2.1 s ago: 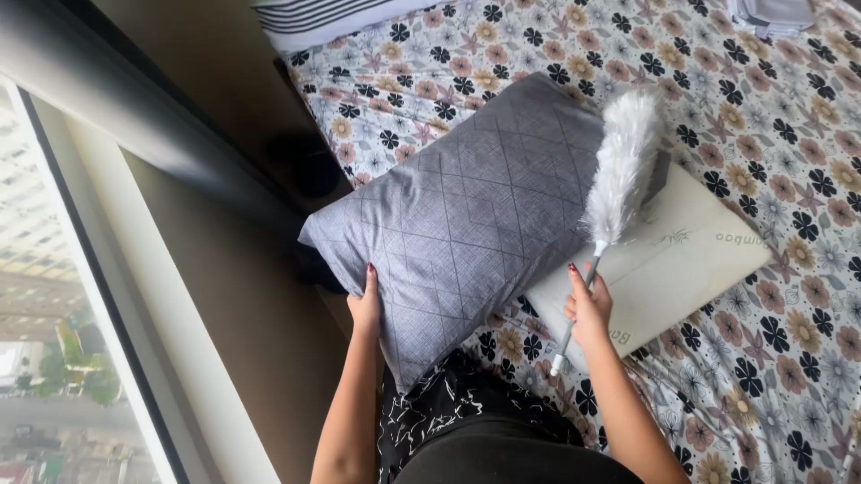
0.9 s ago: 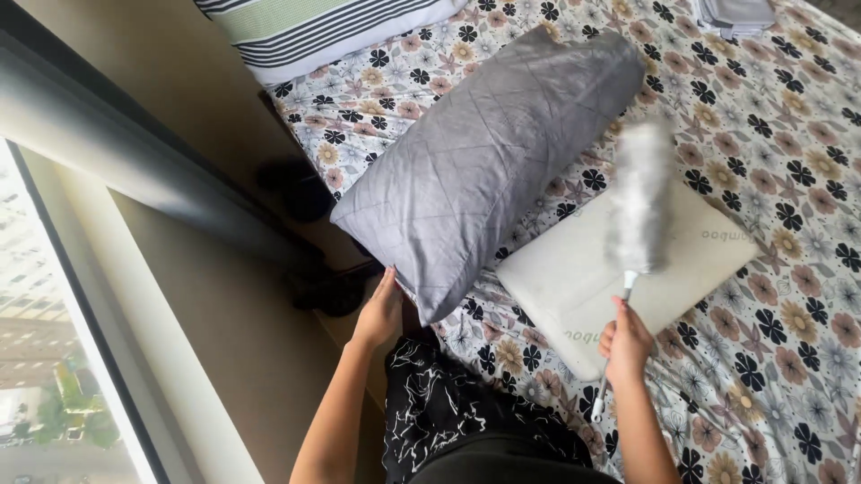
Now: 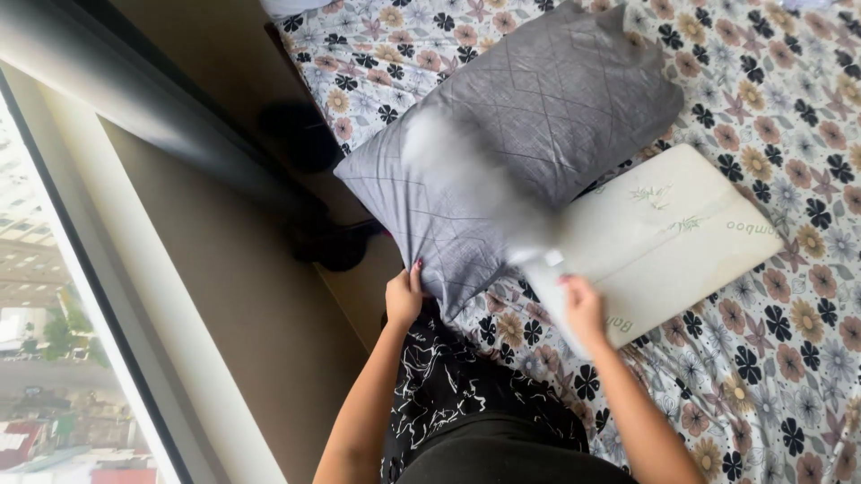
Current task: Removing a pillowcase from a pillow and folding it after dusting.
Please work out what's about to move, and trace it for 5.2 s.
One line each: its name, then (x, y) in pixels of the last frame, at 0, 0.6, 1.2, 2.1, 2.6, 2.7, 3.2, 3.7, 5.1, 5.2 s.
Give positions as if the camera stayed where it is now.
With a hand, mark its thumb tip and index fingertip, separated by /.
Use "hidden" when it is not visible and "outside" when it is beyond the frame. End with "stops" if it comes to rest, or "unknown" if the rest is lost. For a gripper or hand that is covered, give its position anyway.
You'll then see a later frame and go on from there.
gray diamond-patterned pillowcase: (518, 141) (511, 139) (510, 133) (510, 128) (515, 130) (510, 139) (481, 169) (497, 150) (496, 134) (496, 136)
white fluffy duster: (491, 195) (437, 262) (442, 222) (485, 199) (475, 160) (428, 223) (491, 126) (666, 117) (426, 154) (393, 181)
left hand: (419, 263)/(421, 282) (443, 291)/(445, 309) stops
right hand: (568, 288)/(558, 283) (537, 299)/(533, 291) (539, 279)/(537, 270) (587, 261)/(579, 256) (556, 246)/(548, 239) (529, 260)/(522, 256) (549, 215)/(546, 216) (616, 193)/(616, 186) (468, 246)/(466, 225) (453, 258)/(445, 241)

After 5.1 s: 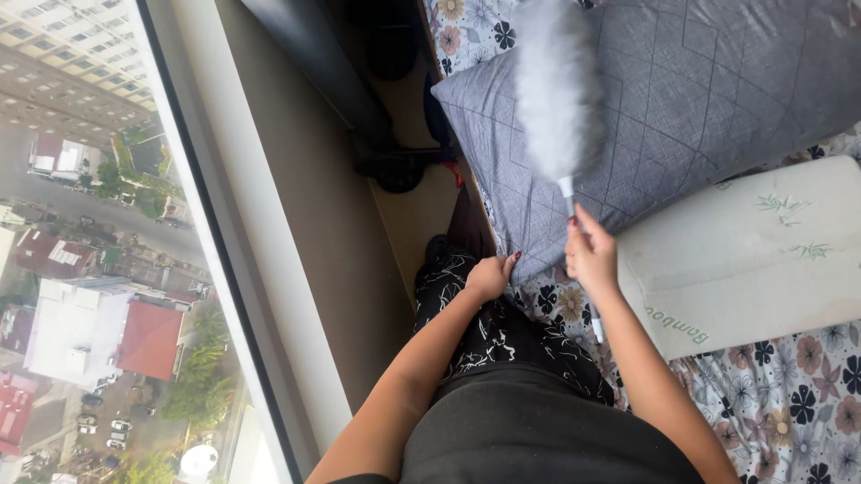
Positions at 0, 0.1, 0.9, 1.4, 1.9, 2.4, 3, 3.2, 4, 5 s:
gray diamond-patterned pillowcase: (632, 114) (632, 116) (649, 126) (670, 140) (659, 145) (675, 139) (663, 141) (660, 139) (659, 140) (639, 134)
white fluffy duster: (560, 114) (512, 134) (826, 163) outside (786, 108) (825, 41) (789, 105) (738, 150) (821, 253) (525, 184)
left hand: (517, 256)/(507, 273) (515, 258)/(507, 275) (519, 154)/(506, 143) (648, 174)/(635, 162) (627, 225)/(613, 221) (615, 246)/(603, 240) (617, 193)/(607, 191) (615, 192)/(605, 193) (619, 181)/(606, 185) (480, 236)/(471, 230)
right hand: (570, 226)/(572, 204) (549, 234)/(544, 214) (723, 242)/(740, 232) (762, 326)/(786, 318) (780, 285)/(792, 257) (836, 179)/(839, 148) (774, 250)/(784, 229) (767, 282)/(773, 265) (736, 291)/(738, 284) (580, 301)/(581, 281)

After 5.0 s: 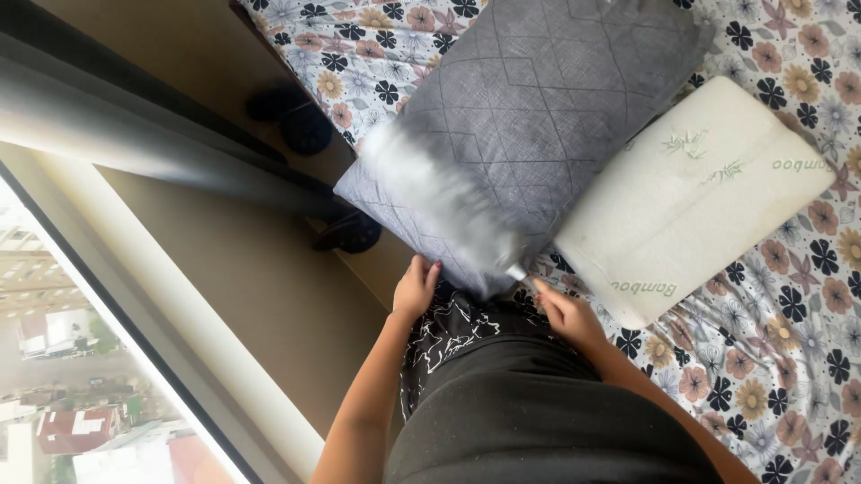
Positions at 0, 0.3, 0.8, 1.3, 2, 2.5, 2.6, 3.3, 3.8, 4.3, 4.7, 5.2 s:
gray diamond-patterned pillowcase: (525, 128) (516, 131) (516, 131) (508, 122) (474, 138) (479, 136) (492, 134) (487, 127) (486, 135) (510, 131) (491, 140) (524, 132)
white fluffy duster: (451, 208) (468, 134) (393, 252) (467, 214) (509, 155) (646, 127) (691, 132) (642, 104) (626, 108) (415, 203) (629, 87) (369, 206)
left hand: (435, 269)/(425, 266) (404, 277)/(414, 284) (410, 284)/(428, 284) (477, 298)/(475, 286) (466, 276)/(468, 287) (422, 291)/(427, 311) (428, 293)/(427, 314) (424, 287)/(417, 284) (432, 233)/(415, 252) (432, 250)/(420, 258) (437, 243)/(419, 265) (458, 259)/(455, 263)
right hand: (545, 293)/(538, 274) (555, 248)/(548, 229) (505, 292)/(488, 277) (540, 302)/(540, 305) (540, 273)/(538, 282) (625, 231)/(610, 248) (636, 219)/(621, 234) (604, 224)/(592, 241) (603, 213)/(585, 227) (512, 263)/(507, 265) (622, 193)/(638, 169) (465, 257)/(451, 235)

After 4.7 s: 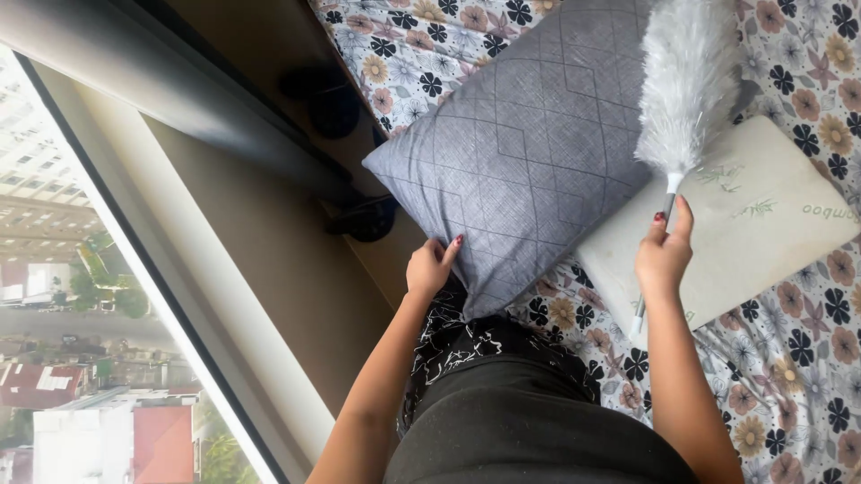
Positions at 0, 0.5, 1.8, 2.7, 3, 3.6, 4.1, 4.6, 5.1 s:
gray diamond-patterned pillowcase: (538, 148) (568, 145) (585, 136) (567, 141) (585, 129) (582, 131) (542, 144) (557, 149) (570, 148)
white fluffy duster: (683, 114) (354, 228) (681, 88) outside (606, 147) (660, 105) (845, 54) (745, 39) outside
left hand: (463, 245)/(441, 264) (479, 263)/(474, 267) (502, 258)/(492, 263) (489, 299)/(478, 299) (464, 278)/(455, 289) (467, 263)/(456, 276) (505, 172)/(478, 180) (510, 183)/(506, 192) (536, 234)/(526, 241)
right hand: (660, 218)/(679, 197) (493, 262)/(481, 237) (596, 249)/(591, 226) (716, 179)/(737, 142) (617, 291)/(605, 269) (634, 277)/(627, 253) (680, 259)/(701, 239) (685, 214)/(677, 203) (673, 167)/(665, 139)

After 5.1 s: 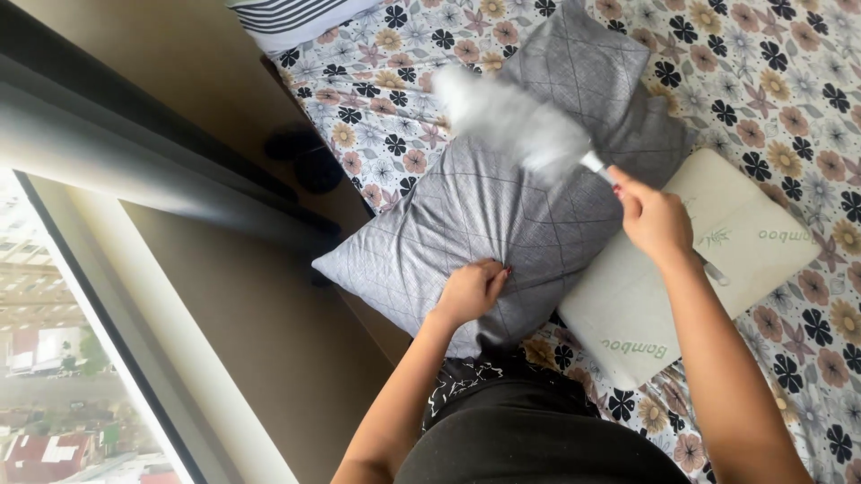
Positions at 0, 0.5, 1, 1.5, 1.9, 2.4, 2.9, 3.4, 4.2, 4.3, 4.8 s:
gray diamond-patterned pillowcase: (518, 195) (518, 196) (503, 187) (508, 185) (513, 195) (535, 183) (512, 195) (534, 211) (541, 230) (539, 223) (528, 263)
white fluffy duster: (531, 132) (507, 178) (677, 214) stops
white inner pillow: hidden hidden hidden hidden hidden hidden hidden (649, 162) (658, 196) (662, 203) (581, 301)
left hand: (504, 274)/(495, 280) (499, 266)/(492, 272) (466, 247)/(455, 256) (467, 250)/(451, 261) (480, 236)/(470, 246) (575, 155)/(527, 177) (552, 223)/(541, 232) (543, 304)/(526, 314) (562, 335)/(546, 338) (557, 326)/(546, 325) (595, 165)/(523, 149)
right hand: (626, 196)/(614, 171) (607, 236)/(598, 210) (608, 295)/(647, 280) (556, 223)/(571, 240) (556, 235)/(559, 253) (475, 318)/(495, 325) (595, 238)/(594, 247) (664, 144)/(675, 135) (653, 130)/(668, 116) (649, 142)/(661, 124) (574, 247)/(572, 232)

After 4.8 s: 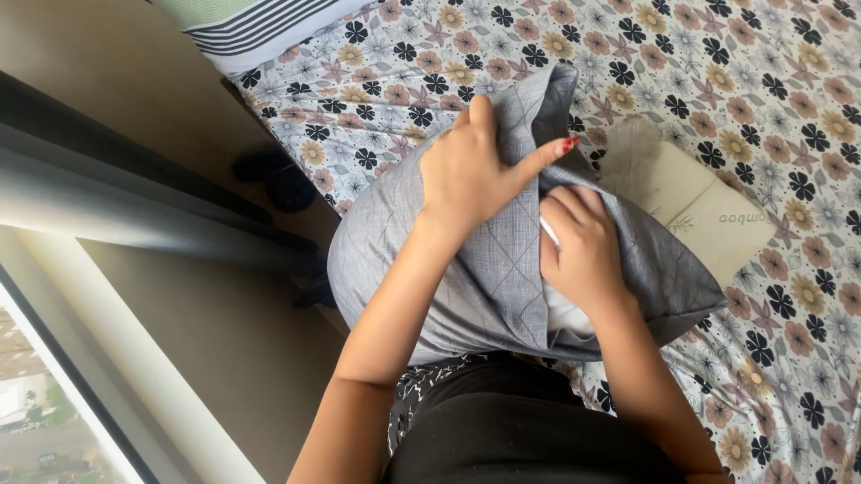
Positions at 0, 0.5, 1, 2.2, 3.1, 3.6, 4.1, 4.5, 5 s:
gray diamond-patterned pillowcase: (504, 242) (506, 260) (489, 277) (491, 262) (461, 264) (422, 276) (431, 261) (414, 245) (413, 234)
white inner pillow: (558, 276) (517, 187) (495, 229) (512, 187) (454, 175) (333, 147) (354, 135) (375, 134) (401, 130)
left hand: (559, 141)/(491, 133) (429, 119)/(414, 133) (511, 178)/(528, 117) (515, 171)/(502, 112) (313, 114)/(314, 129) (454, 207)/(443, 164) (454, 192)/(433, 182) (386, 136)/(366, 138) (398, 105)/(391, 105)
right hand: (548, 224)/(544, 209) (557, 241)/(566, 237) (511, 271)/(531, 265) (519, 235)/(529, 202) (589, 269)/(596, 215) (469, 278)/(484, 248) (520, 248)/(531, 221) (518, 242)/(537, 215) (520, 251)/(547, 244)

